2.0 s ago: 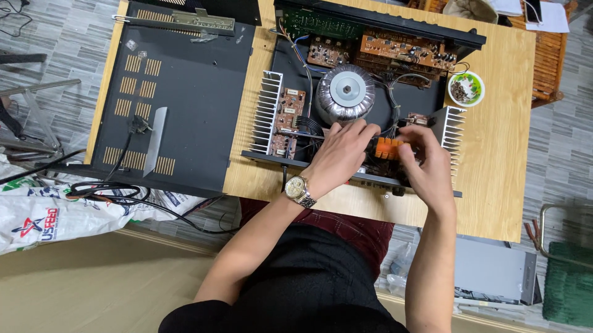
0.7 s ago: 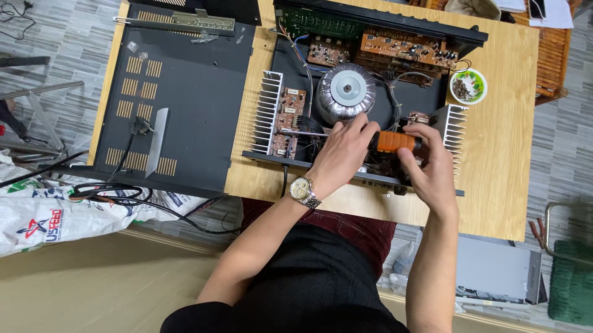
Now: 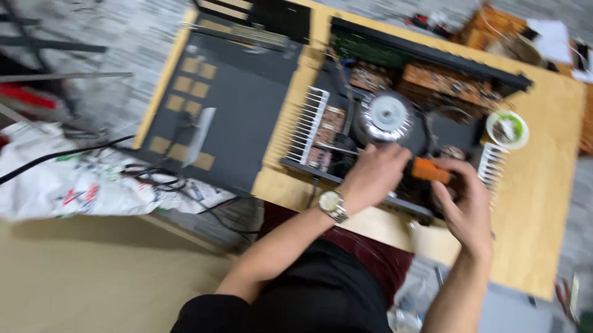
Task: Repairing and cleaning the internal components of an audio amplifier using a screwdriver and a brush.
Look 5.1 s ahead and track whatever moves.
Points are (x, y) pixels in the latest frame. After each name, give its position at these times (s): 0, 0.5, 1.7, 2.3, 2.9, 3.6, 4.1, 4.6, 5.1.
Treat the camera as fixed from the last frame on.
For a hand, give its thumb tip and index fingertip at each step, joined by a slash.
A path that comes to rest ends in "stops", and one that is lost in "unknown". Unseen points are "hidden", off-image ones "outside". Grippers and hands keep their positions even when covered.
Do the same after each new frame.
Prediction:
left hand: (397, 170)/(404, 163) (406, 173)/(403, 166) (421, 190)/(419, 170) (417, 189)/(418, 168) (414, 188)/(420, 164) (419, 190)/(420, 163) (420, 187)/(417, 161) (416, 190)/(417, 163) (419, 189)/(421, 165)
right hand: (434, 180)/(438, 164) (449, 169)/(450, 160) (437, 181)/(436, 167) (442, 175)/(430, 167) (438, 175)/(429, 168) (425, 182)/(428, 168) (428, 181)/(432, 164) (425, 180)/(424, 164) (436, 176)/(431, 170)

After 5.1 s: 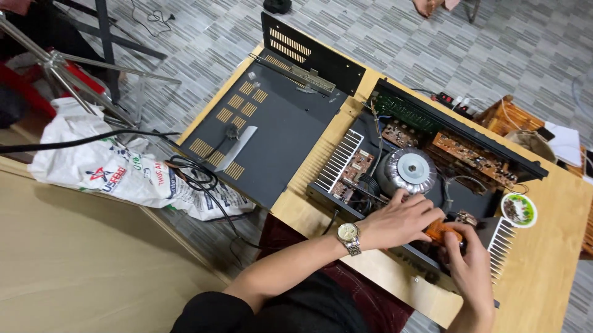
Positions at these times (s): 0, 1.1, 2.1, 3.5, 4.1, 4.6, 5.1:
right hand: (449, 232)/(444, 227) (436, 236)/(442, 219) (443, 238)/(446, 222) (450, 234)/(442, 230) (444, 236)/(441, 227) stops

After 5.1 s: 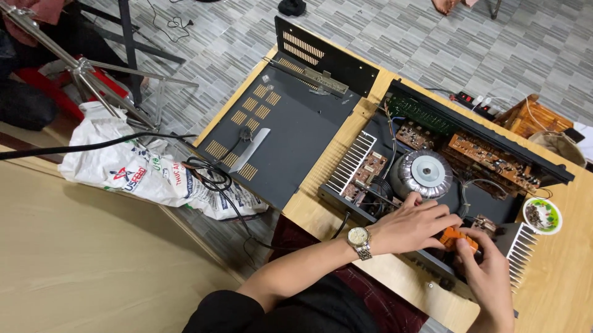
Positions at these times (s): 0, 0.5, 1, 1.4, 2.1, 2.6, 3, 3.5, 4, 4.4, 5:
orange-handled screwdriver: (451, 238) (452, 237) (454, 237) (457, 239) (457, 238) (461, 238) (481, 240) (491, 238) (491, 238) (488, 239) (486, 236)
left hand: (443, 250)/(456, 225) (444, 251)/(453, 223) (446, 250)/(453, 224) (448, 249)/(457, 222) (443, 246)/(452, 225) (392, 201)/(402, 193) (363, 179)/(363, 180) (365, 181)/(364, 181) (362, 181)/(361, 181) (363, 182)/(361, 181) (369, 136)/(371, 140)
right hand: (460, 242)/(459, 234) (461, 241)/(458, 232) (454, 240)/(458, 224) (458, 243)/(463, 229) (462, 244)/(462, 230) (456, 244)/(463, 226) (481, 244)/(488, 230) (492, 242)/(499, 230) (493, 242)/(501, 230) (490, 241)/(498, 229) (487, 240)/(496, 227)

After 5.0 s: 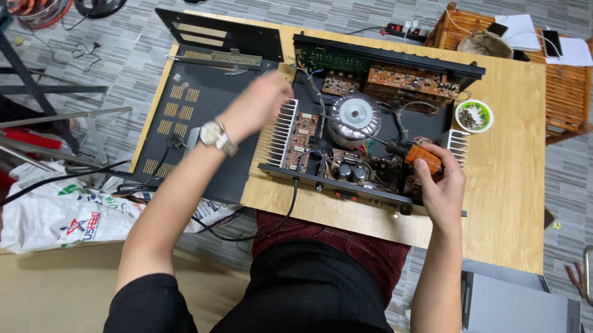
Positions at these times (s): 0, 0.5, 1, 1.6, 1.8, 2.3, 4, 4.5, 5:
orange-handled screwdriver: (416, 155) (414, 153) (412, 157) (402, 153) (401, 146) (399, 142) (400, 145) (401, 153) (396, 149)
left hand: (284, 100)/(288, 104) (227, 90)/(234, 92) (243, 77)/(247, 78) (363, 183)/(377, 175) (374, 150)/(388, 140) (379, 139)/(385, 134) (358, 152)/(393, 131) (353, 159)/(394, 140) (353, 155)/(388, 138)
right hand: (418, 158)/(422, 144) (418, 156)/(420, 144) (415, 159)/(415, 147) (406, 154)/(405, 143) (407, 147)/(406, 138) (403, 141)/(400, 135) (456, 108)/(375, 161) unknown

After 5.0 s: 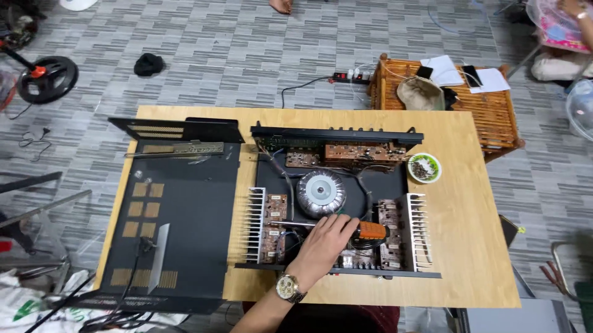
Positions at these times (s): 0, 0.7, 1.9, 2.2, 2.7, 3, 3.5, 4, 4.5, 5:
orange-handled screwdriver: (366, 230) (366, 227) (362, 232) (362, 233) (360, 229) (357, 226) (356, 221) stops
left hand: (327, 240)/(357, 221) (345, 234)/(358, 218) (346, 234)/(357, 225) (347, 237)/(353, 221) (345, 231)/(350, 217) (342, 228)/(343, 221) (338, 229)/(344, 221) (333, 230)/(345, 219) (337, 229)/(346, 215) (348, 222)/(352, 211)

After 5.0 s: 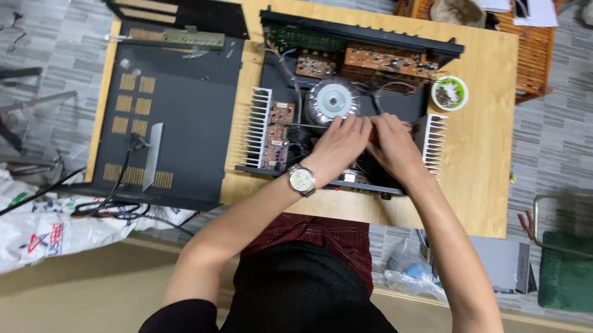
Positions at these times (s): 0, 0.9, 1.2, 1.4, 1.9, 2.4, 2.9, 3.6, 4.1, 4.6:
left hand: (359, 133)/(365, 121) (352, 139)/(368, 125) (362, 139)/(371, 125) (360, 141)/(372, 119) (351, 140)/(369, 121) (352, 140)/(370, 120) (352, 144)/(373, 115) stops
right hand: (363, 141)/(369, 123) (359, 146)/(371, 127) (359, 147)/(370, 136) (359, 147)/(375, 133) (359, 148)/(375, 136) (360, 151)/(374, 135) (359, 148)/(374, 136) (360, 146)/(377, 132) stops

